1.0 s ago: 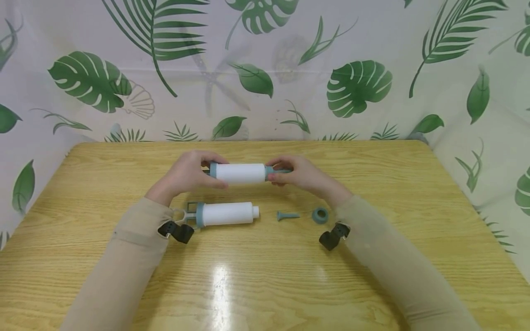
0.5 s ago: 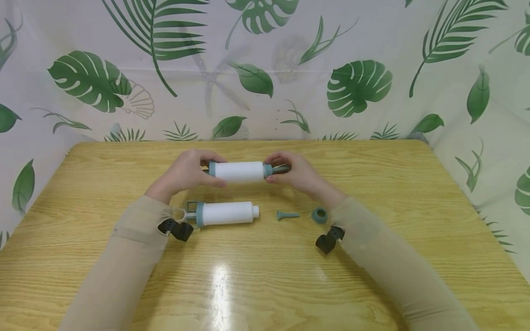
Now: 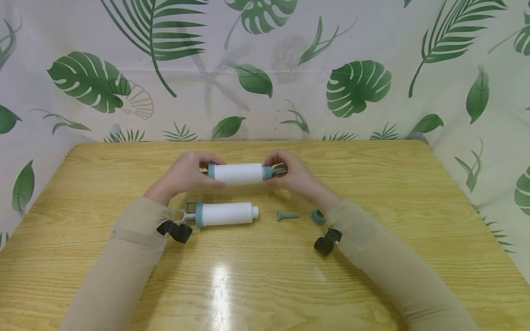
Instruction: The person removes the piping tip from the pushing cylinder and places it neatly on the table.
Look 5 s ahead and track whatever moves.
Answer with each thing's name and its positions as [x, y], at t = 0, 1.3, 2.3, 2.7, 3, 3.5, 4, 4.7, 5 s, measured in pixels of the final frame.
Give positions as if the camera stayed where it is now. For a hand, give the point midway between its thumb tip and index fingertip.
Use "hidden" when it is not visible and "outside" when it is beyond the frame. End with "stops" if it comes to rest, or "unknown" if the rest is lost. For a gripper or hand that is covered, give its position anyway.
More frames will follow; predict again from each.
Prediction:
teal screw collar ring: [267, 172] [275, 172] [276, 177] [280, 176] [283, 174] [277, 180] [274, 185] stops
long teal piping tip: [279, 171] [288, 171] [289, 175] [293, 175] [297, 175] [290, 179] [287, 184] stops
left hand: [238, 176] [232, 178] [229, 176] [230, 173] [239, 170] [271, 180] [280, 184] stops
right hand: [273, 174] [280, 170] [281, 175] [286, 173] [288, 171] [283, 177] [280, 182] [286, 182] [295, 182]

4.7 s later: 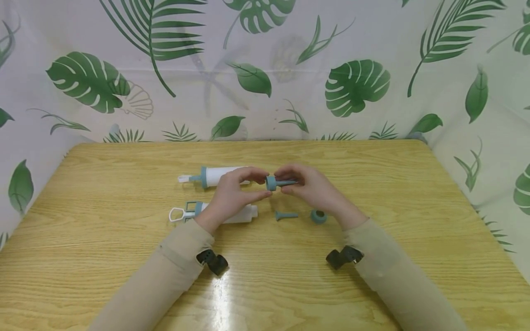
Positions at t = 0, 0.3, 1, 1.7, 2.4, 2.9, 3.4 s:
teal screw collar ring: [271, 183] [270, 182] [272, 182] [275, 183] [280, 178] [293, 174] [307, 174]
long teal piping tip: [285, 183] [283, 182] [271, 181] [271, 183] [269, 177] [274, 174] [282, 177]
left hand: [278, 182] [277, 181] [278, 181] [279, 182] [277, 176] [278, 173] [288, 176]
right hand: [285, 181] [294, 181] [287, 179] [283, 182] [287, 176] [298, 172] [312, 173]

